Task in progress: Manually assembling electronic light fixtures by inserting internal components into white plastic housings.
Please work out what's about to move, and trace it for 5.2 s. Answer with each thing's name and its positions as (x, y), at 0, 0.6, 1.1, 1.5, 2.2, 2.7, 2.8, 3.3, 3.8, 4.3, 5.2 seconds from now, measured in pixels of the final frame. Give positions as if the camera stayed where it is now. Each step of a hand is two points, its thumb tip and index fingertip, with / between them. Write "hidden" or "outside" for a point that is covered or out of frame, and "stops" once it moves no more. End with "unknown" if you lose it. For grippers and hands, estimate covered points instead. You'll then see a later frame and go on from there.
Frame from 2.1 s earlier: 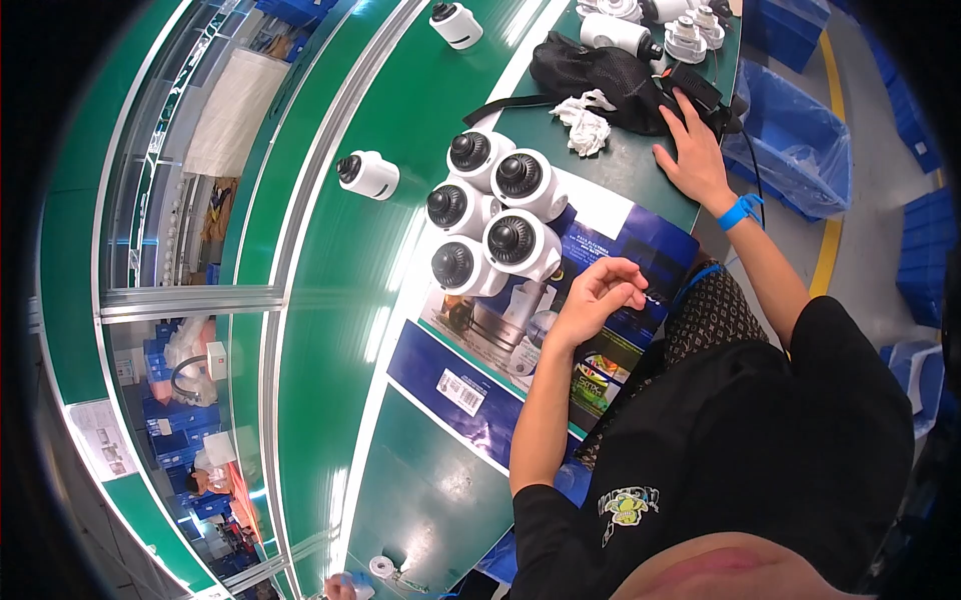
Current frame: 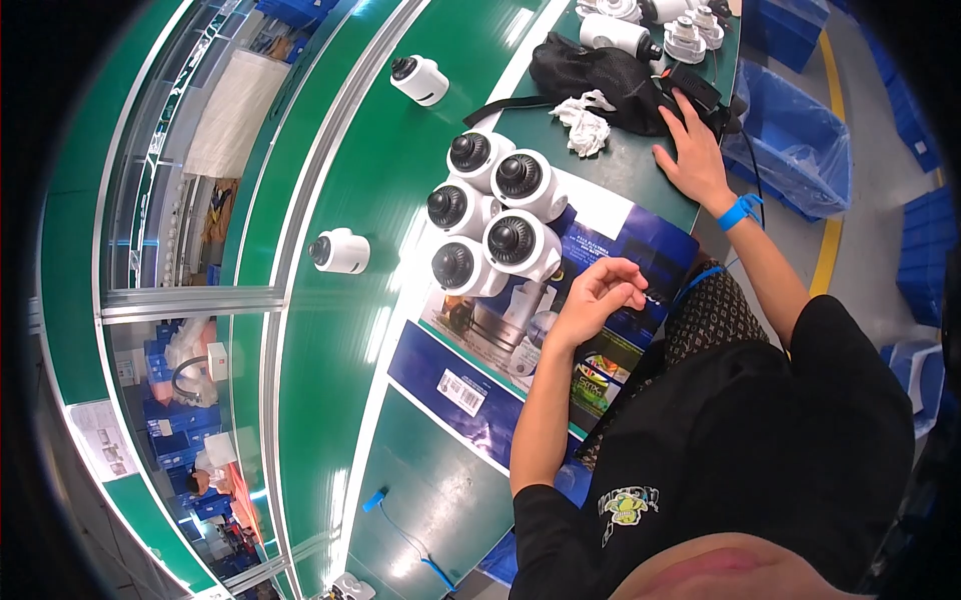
white cylindrical housing with black cap: (420, 79) (420, 79) (420, 79) (420, 79) (420, 79) (397, 140) (387, 155) (398, 364) (622, 272) (569, 223) (569, 223)
right hand: (661, 147)/(664, 108) (660, 147)/(664, 108) (661, 146)/(665, 108) (659, 147)/(662, 107) (649, 157)/(653, 115) (642, 160)/(649, 118) (641, 160)/(649, 119) (638, 158)/(644, 115) (639, 165)/(645, 123) unknown

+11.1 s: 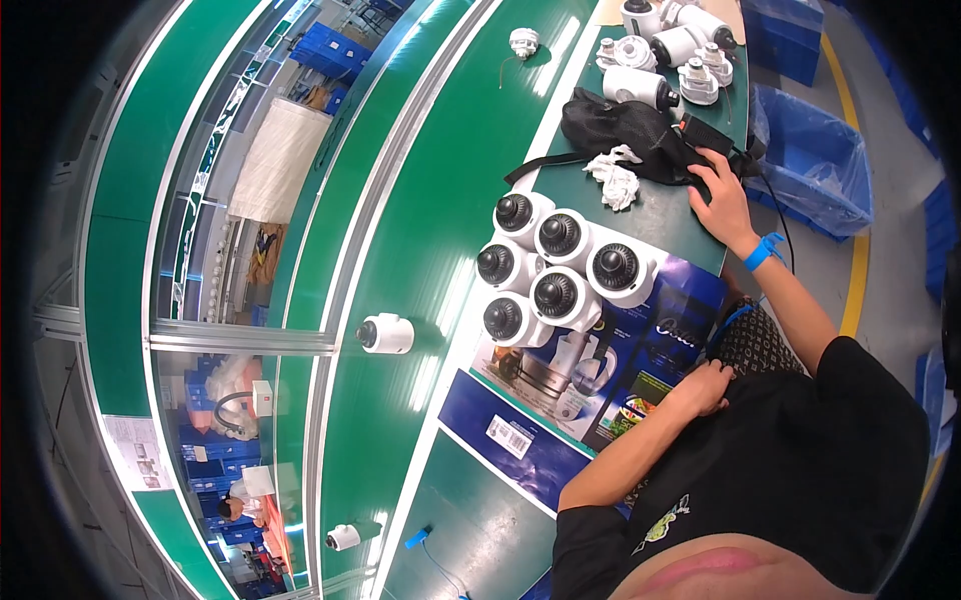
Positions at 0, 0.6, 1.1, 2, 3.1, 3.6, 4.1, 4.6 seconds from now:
small white lamp socket component with wire: (524, 42) (524, 42) (524, 42) (524, 42) (524, 42) (518, 65) outside outside
left hand: (723, 406)/(727, 376) (722, 406)/(726, 375) (721, 406)/(724, 375) (736, 395)/(731, 374) (789, 365)/(782, 358) (784, 385)/(778, 382) (749, 383)/(749, 369) (733, 397)/(733, 385)

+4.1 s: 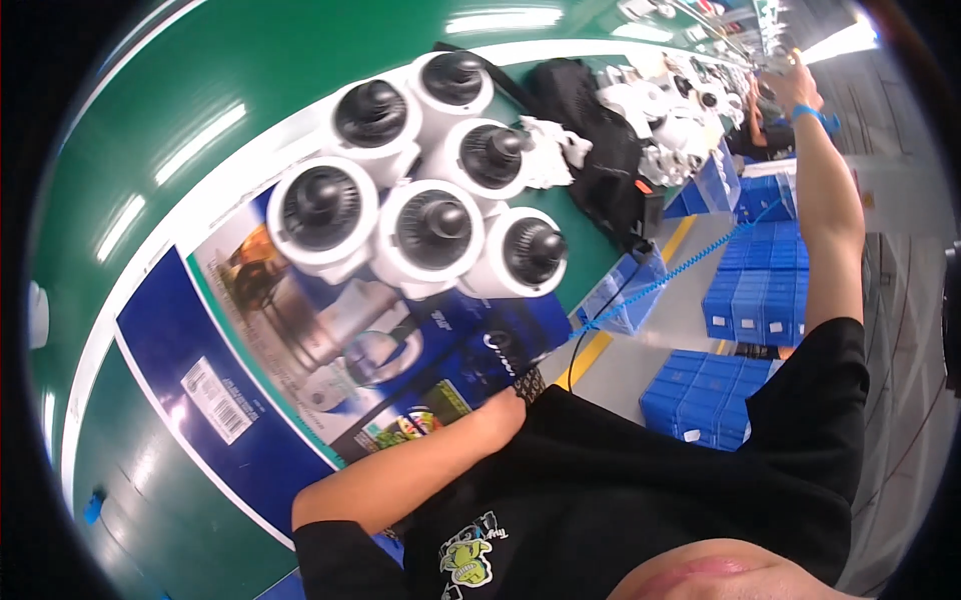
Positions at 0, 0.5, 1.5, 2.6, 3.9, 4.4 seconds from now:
small white lamp socket component with wire: (778, 64) (763, 160) hidden hidden hidden hidden
blue coiled cord: (668, 274) (668, 274) (648, 344) (562, 417) (549, 372) (573, 408)
left hand: (509, 413)/(513, 400) (491, 422)/(495, 410) (523, 425)/(532, 409) (513, 420)/(498, 409) (525, 423)/(507, 419) (540, 404)/(527, 391)
right hand: (761, 70)/(788, 52) (758, 149)/(772, 168) (685, 211)/(695, 208) (532, 372)/(535, 374) (540, 307)/(544, 309) (539, 403)/(546, 392)

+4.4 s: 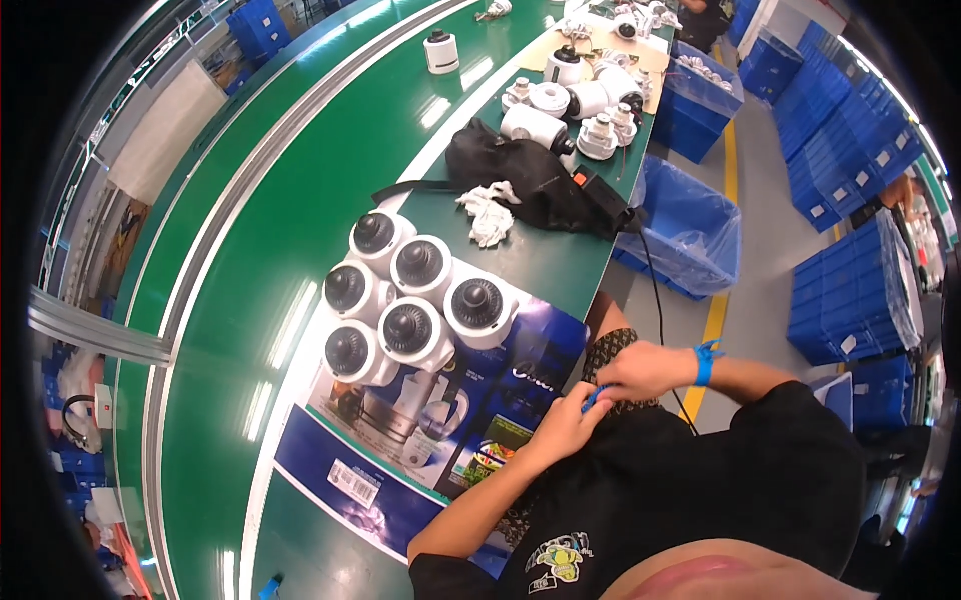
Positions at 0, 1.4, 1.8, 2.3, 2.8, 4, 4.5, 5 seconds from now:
blue coiled cord: (595, 397) (660, 371) (622, 397) (653, 323) (696, 301) (625, 375) (622, 358) (595, 375)
left hand: (607, 402)/(596, 395) (611, 420)/(606, 393) (605, 421)/(614, 400) (604, 388)/(593, 395) (595, 384)/(586, 399) (604, 401)/(600, 396) (593, 383)/(595, 391) (584, 400)/(586, 409)
right hand: (604, 402)/(613, 388) (698, 362)/(701, 344) (604, 431)/(594, 417) (690, 259)/(670, 259) (793, 168)/(781, 164) (615, 396)/(603, 379) (634, 336)/(623, 333) (621, 344)/(617, 336)

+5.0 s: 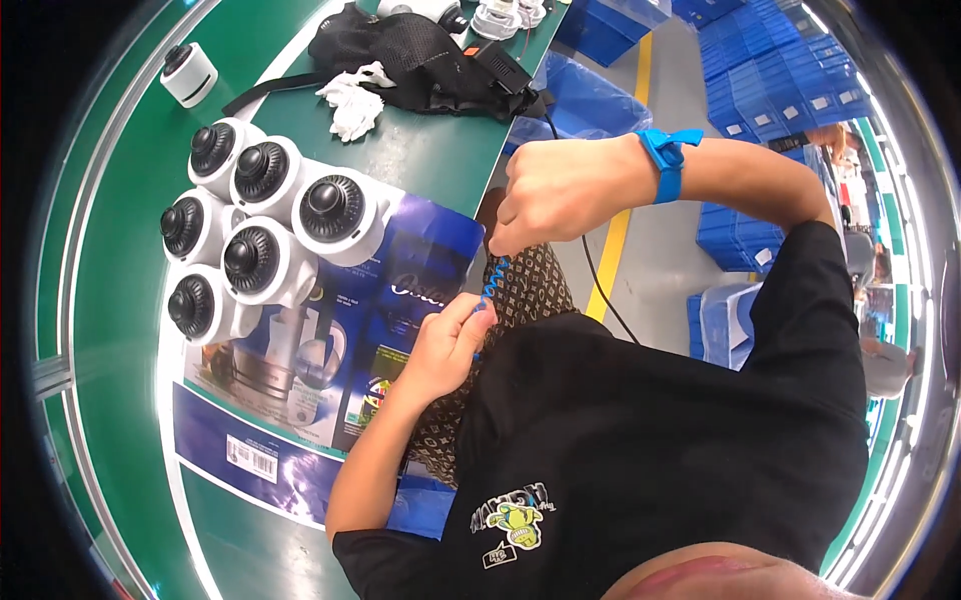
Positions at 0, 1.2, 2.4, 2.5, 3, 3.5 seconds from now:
left hand: (485, 313)/(489, 321) (487, 315)/(489, 303) (529, 321)/(533, 299) (533, 310)/(536, 291) (554, 273)/(543, 258) (512, 259)/(524, 244)
right hand: (527, 240)/(522, 231) (646, 472)/(572, 477) (400, 440)/(386, 424) (396, 436)/(384, 420) (388, 425)/(374, 414) (361, 405)/(356, 396)

